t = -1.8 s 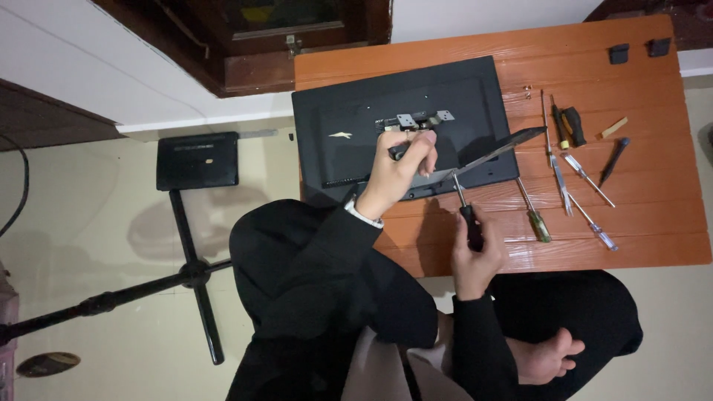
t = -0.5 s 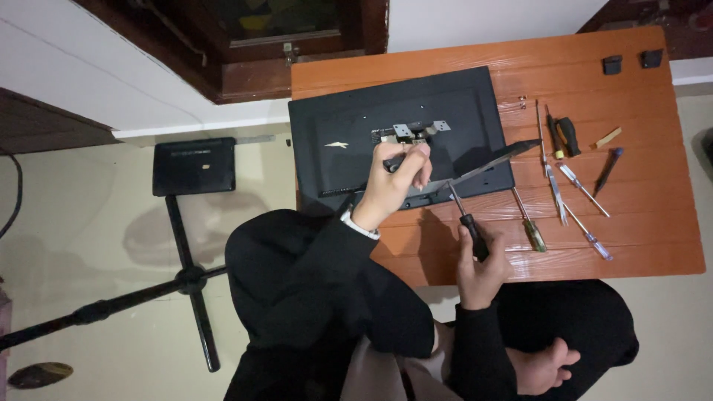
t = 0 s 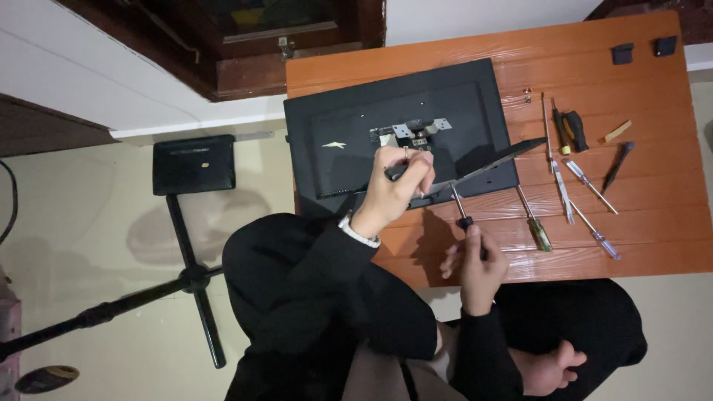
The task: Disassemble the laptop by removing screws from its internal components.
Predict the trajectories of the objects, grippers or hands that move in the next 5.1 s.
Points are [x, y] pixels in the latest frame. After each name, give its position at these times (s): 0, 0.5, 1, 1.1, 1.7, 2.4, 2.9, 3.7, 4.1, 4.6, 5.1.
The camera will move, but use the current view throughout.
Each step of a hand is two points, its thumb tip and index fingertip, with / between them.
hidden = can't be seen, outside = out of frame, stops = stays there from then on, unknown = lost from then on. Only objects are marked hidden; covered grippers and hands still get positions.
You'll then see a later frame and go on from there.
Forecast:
black-handled screwdriver: [465, 221] [471, 222] [470, 227] [470, 227] [471, 223] [462, 218] [460, 218] [452, 214] stops
left hand: [436, 162]/[429, 196] [439, 167]/[430, 200] [439, 170]/[432, 201] [439, 170]/[432, 201] [447, 174]/[435, 205] [429, 156]/[425, 188] [429, 154]/[427, 188] [425, 140]/[427, 178] [433, 138]/[438, 171] [434, 128]/[435, 166] [445, 136]/[444, 170]
right hand: [474, 230]/[458, 233] [474, 230]/[488, 224] [470, 233]/[478, 235] [471, 233]/[477, 236] [478, 228]/[476, 237] [458, 224]/[466, 227] [462, 222]/[460, 224] [442, 221]/[449, 226] [440, 222]/[447, 226] [446, 222]/[450, 230] [444, 221]/[446, 234]

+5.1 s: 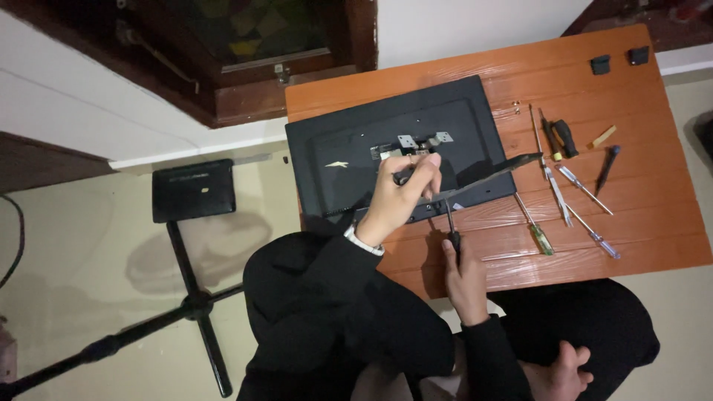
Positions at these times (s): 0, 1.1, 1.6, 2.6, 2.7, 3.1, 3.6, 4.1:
left hand: [440, 158]/[441, 191] [431, 157]/[433, 191] [428, 157]/[431, 193] [429, 156]/[431, 193] [428, 155]/[431, 192] [429, 156]/[429, 194] [425, 157]/[429, 192] [423, 152]/[430, 188]
right hand: [444, 239]/[447, 252] [458, 247]/[466, 244] [456, 241]/[458, 243] [460, 233]/[457, 239] [448, 236]/[462, 236] [446, 237]/[449, 236] [452, 232]/[434, 242] [444, 241]/[464, 231]

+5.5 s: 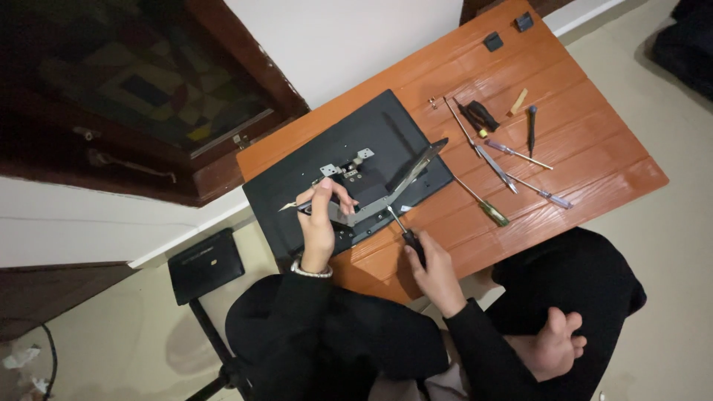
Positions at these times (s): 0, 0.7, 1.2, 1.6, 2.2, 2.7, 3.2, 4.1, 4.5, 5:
black monitor stand with flat base: [388, 196] [368, 196] [360, 202] stops
right hand: [405, 247]/[407, 234] [402, 236]/[421, 244] [411, 233]/[418, 232] [398, 241]/[408, 233] [407, 235]/[408, 235] [395, 240]/[407, 228] [403, 234]/[406, 234] [394, 238]/[412, 232] [398, 234]/[406, 225] [405, 228]/[404, 237]

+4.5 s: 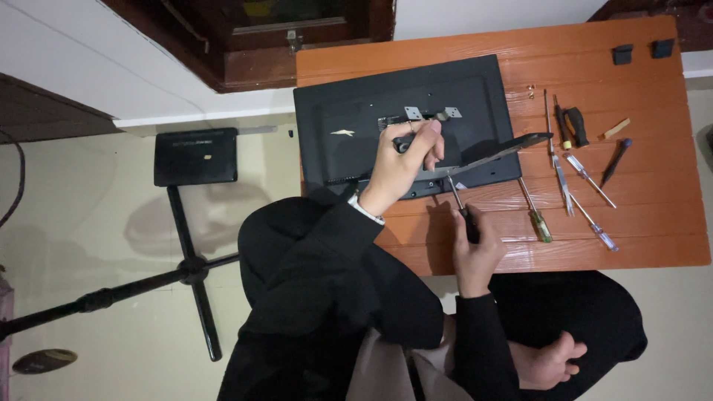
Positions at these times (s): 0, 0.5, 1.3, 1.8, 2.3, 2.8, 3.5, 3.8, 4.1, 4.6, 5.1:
black-handled screwdriver: [463, 209] [458, 211] [456, 212] [454, 211] [461, 210] [458, 213] [458, 210] [436, 210] [430, 217] [425, 220] [423, 217]
left hand: [438, 125]/[444, 158] [437, 131]/[443, 161] [437, 139]/[444, 165] [434, 136]/[443, 161] [436, 133]/[445, 158] [441, 132]/[445, 160] [444, 135]/[447, 163] [433, 124]/[441, 157] [427, 123]/[438, 157] [411, 130]/[427, 163] [412, 123]/[428, 154]
right hand: [453, 209]/[465, 204] [464, 207]/[457, 214] [465, 204]/[449, 210] [452, 210]/[457, 215] [447, 211]/[461, 208] [469, 205]/[448, 208] [468, 199]/[459, 208] [431, 216]/[447, 217] [421, 224]/[437, 226] [418, 229]/[431, 226] [418, 229]/[428, 223]

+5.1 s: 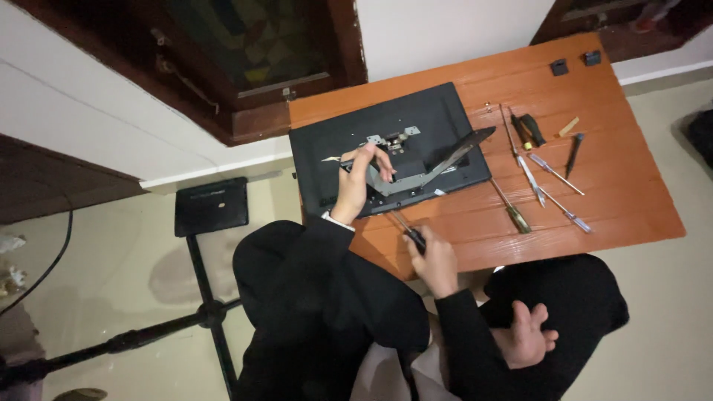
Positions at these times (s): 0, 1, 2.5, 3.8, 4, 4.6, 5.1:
black-handled screwdriver: [409, 231] [435, 214] [439, 209] stops
left hand: [373, 144]/[392, 168] [385, 145]/[401, 166] [384, 152]/[399, 176] [386, 150]/[396, 181] [390, 152]/[397, 182] [397, 156]/[400, 185] [399, 152]/[403, 182]
right hand: [405, 241]/[415, 236] [435, 221]/[438, 211] [436, 213]/[444, 201] [433, 214]/[439, 206] [436, 215]/[442, 208] [438, 205]/[431, 212] [435, 213]/[445, 216]

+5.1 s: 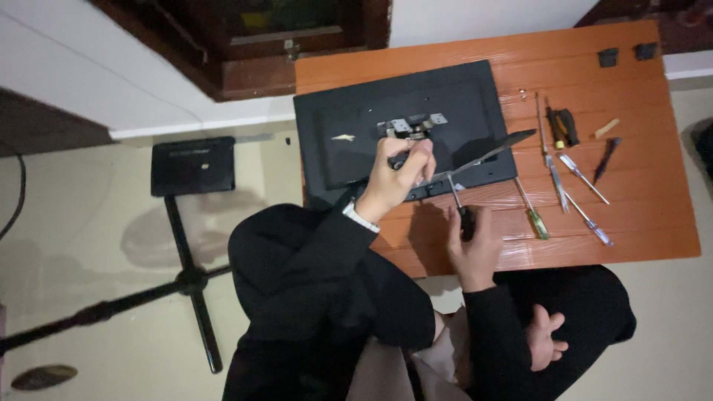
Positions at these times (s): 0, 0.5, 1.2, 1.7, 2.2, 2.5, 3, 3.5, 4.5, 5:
black monitor stand with flat base: [453, 169] [468, 176] [483, 182] [468, 178] [466, 176] stops
left hand: [433, 144]/[432, 180] [452, 137]/[446, 171] [433, 142]/[448, 162] [451, 138]/[452, 176] [440, 138]/[446, 174] stops

